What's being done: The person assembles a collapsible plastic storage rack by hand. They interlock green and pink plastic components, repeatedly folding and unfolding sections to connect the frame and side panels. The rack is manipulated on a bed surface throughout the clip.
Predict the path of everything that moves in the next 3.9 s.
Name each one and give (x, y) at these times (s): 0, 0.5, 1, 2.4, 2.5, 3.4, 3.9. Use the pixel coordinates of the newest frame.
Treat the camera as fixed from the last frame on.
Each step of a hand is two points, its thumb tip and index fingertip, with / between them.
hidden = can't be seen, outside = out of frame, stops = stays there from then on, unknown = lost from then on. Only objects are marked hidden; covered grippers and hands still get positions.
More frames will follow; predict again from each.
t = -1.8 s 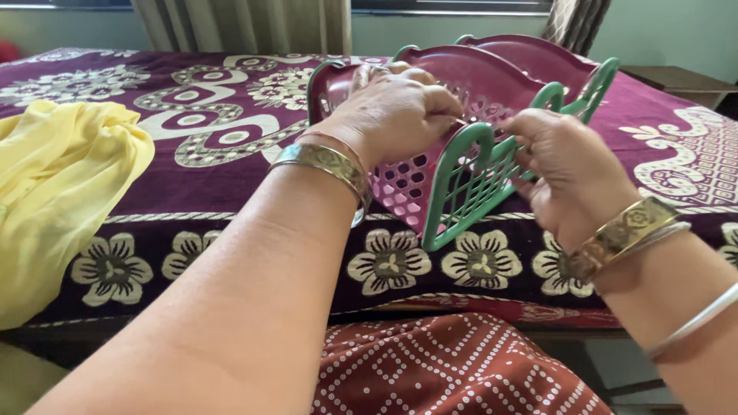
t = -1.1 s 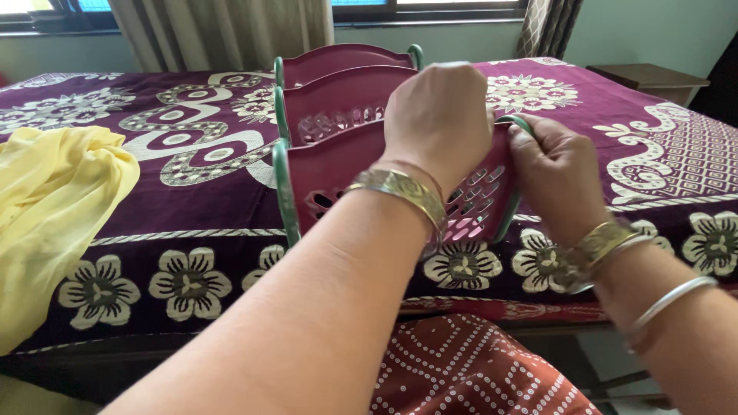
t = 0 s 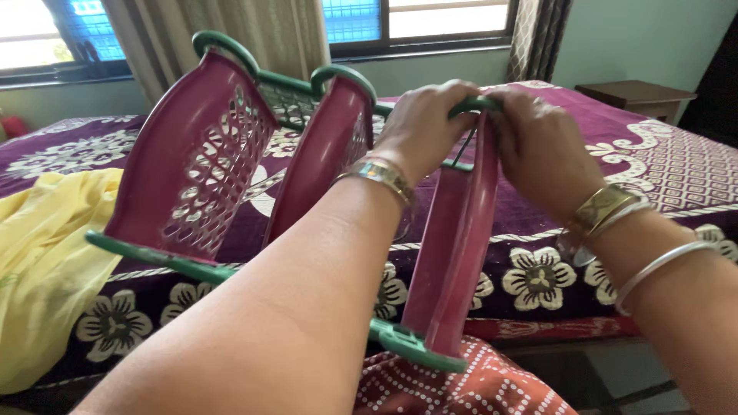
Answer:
pink and green plastic storage rack: (317, 190) (295, 209) (285, 220) (286, 218) (292, 204) (330, 160) (369, 172)
left hand: (472, 116)/(478, 98) (454, 148)/(459, 121) (449, 153)/(451, 127) (444, 152)/(420, 179) (448, 216)/(420, 205) (421, 204)/(359, 133) (302, 104)/(273, 112)
right hand: (491, 115)/(491, 106) (472, 146)/(480, 143) (462, 145)/(470, 146) (475, 141)/(483, 149) (486, 138)/(497, 145) (458, 237)/(452, 218) (416, 117)/(409, 58)

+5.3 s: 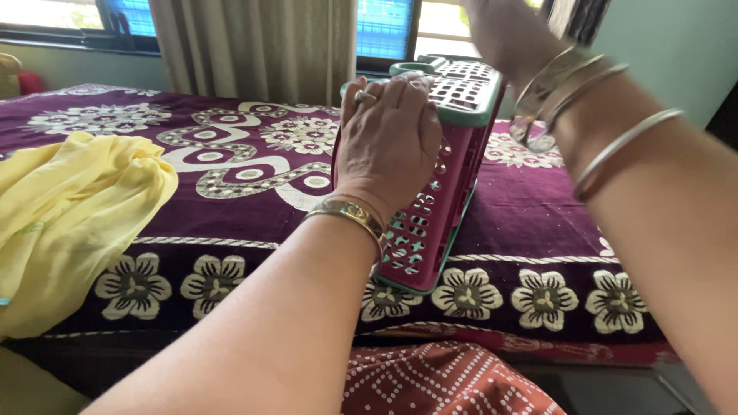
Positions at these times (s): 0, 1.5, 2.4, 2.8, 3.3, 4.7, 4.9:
pink and green plastic storage rack: (427, 167) (467, 207) (450, 210) (447, 212) (469, 205) (498, 185) (499, 185)
left hand: (430, 104)/(428, 92) (342, 188)/(338, 186) (331, 182)/(321, 189) (322, 182)/(322, 195) (357, 194)/(348, 197) (414, 99)/(434, 114) (377, 175)/(392, 205)
right hand: (460, 34)/(474, 3) (381, 164)/(369, 148) (337, 175)/(327, 169) (331, 179)/(317, 172) (407, 175)/(383, 118) (469, 156)/(508, 113) (515, 132)/(549, 118)

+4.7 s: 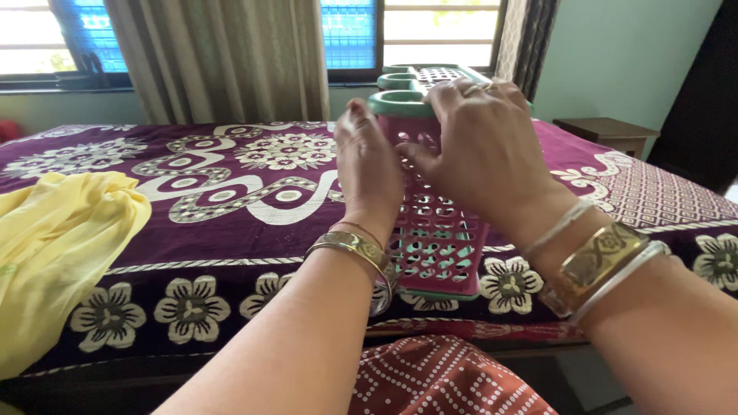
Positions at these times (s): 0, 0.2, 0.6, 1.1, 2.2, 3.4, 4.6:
pink and green plastic storage rack: (438, 173) (438, 173) (397, 132) (384, 138) (376, 143) (370, 128) (384, 176)
left hand: (349, 101)/(376, 113) (328, 177)/(350, 205) (325, 165)/(321, 176) (310, 251)/(280, 217) (410, 263)/(423, 247) (387, 242)/(414, 239) (348, 97)/(350, 108)
right hand: (405, 148)/(435, 104) (444, 122)/(472, 105) (473, 154)/(483, 165) (439, 242)/(444, 215) (447, 210)/(437, 220) (446, 209)/(444, 209) (445, 103)/(450, 124)

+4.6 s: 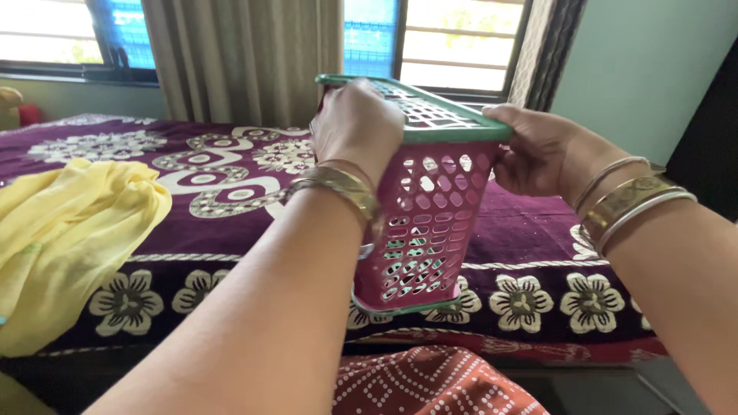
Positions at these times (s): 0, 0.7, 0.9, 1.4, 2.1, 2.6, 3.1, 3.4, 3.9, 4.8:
pink and green plastic storage rack: (409, 184) (402, 176) (399, 174) (397, 174) (416, 185) (430, 203) (486, 263) stops
left hand: (381, 104)/(381, 115) (508, 144)/(456, 160) (505, 147)/(456, 159) (507, 152)/(458, 158) (421, 96)/(426, 62) (350, 80)/(350, 83) (335, 161)/(344, 164) (337, 173)/(350, 162) (346, 181)/(346, 171) (332, 176)/(340, 174)
right hand: (477, 116)/(481, 137) (476, 118)/(470, 131) (476, 120)/(468, 134) (478, 120)/(465, 134) (444, 104)/(429, 107) (371, 94)/(373, 103) (354, 164)/(351, 159) (359, 170)/(353, 162) (353, 185)/(349, 171) (351, 179)/(355, 174)

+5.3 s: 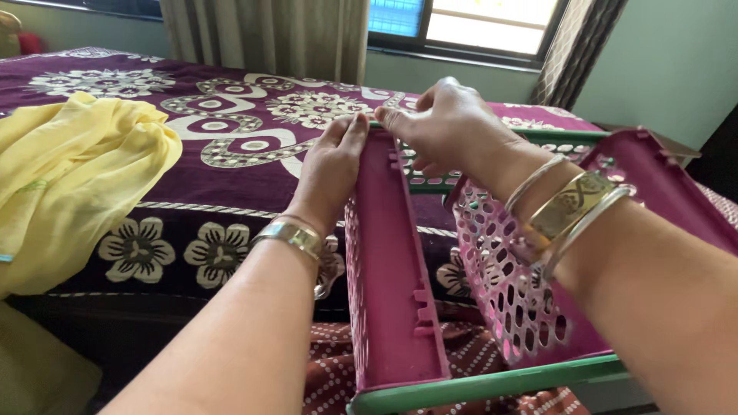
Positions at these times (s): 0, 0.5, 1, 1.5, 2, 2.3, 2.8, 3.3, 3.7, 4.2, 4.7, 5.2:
pink and green plastic storage rack: (530, 254) (544, 247) (556, 246) (554, 252) (536, 244) (538, 247) (538, 242) (540, 244) (542, 245) (529, 201) (489, 172) (492, 163)
left hand: (363, 122)/(373, 134) (360, 70)/(406, 122) (388, 83)/(402, 132) (372, 119)/(360, 121) (407, 174)/(331, 150) (404, 177)/(341, 154) (403, 175)/(330, 153) (407, 178)/(331, 151) (397, 169)/(338, 159) (339, 86)/(344, 104) (387, 177)/(359, 160) (323, 127)/(335, 166)
right hand: (384, 121)/(420, 129) (401, 149)/(398, 181) (394, 154)/(395, 191) (401, 159)/(409, 155) (401, 165)/(399, 142) (401, 162)/(399, 145) (390, 161)/(390, 160) (383, 158)/(391, 159) (398, 157)/(407, 127) (405, 177)/(414, 179) (463, 195)/(451, 191) (451, 173)/(472, 204)

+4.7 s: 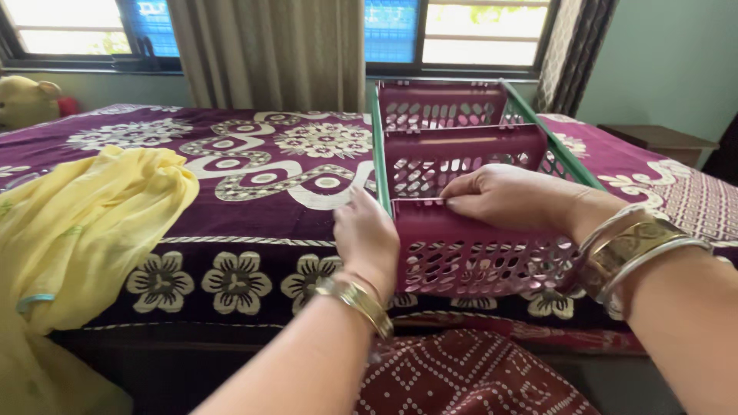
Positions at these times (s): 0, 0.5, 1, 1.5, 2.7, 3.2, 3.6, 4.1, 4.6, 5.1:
pink and green plastic storage rack: (473, 179) (474, 170) (474, 173) (480, 169) (480, 174) (488, 175) (493, 154) (470, 151) (474, 159) (475, 163)
left hand: (376, 193)/(350, 180) (312, 152)/(329, 187) (350, 133)/(360, 163) (344, 133)/(359, 156) (394, 179)/(379, 175) (373, 146)/(365, 116) (387, 79)/(377, 60) (416, 61)/(412, 49) (417, 75)/(425, 55) (419, 87)/(426, 66)
right hand: (449, 203)/(439, 200) (435, 184)/(460, 211) (433, 186)/(455, 216) (442, 172)/(462, 200) (404, 172)/(418, 174) (395, 153)/(375, 133) (406, 88)/(420, 49) (423, 75)/(435, 39) (434, 86)/(442, 64) (436, 89)/(440, 71)

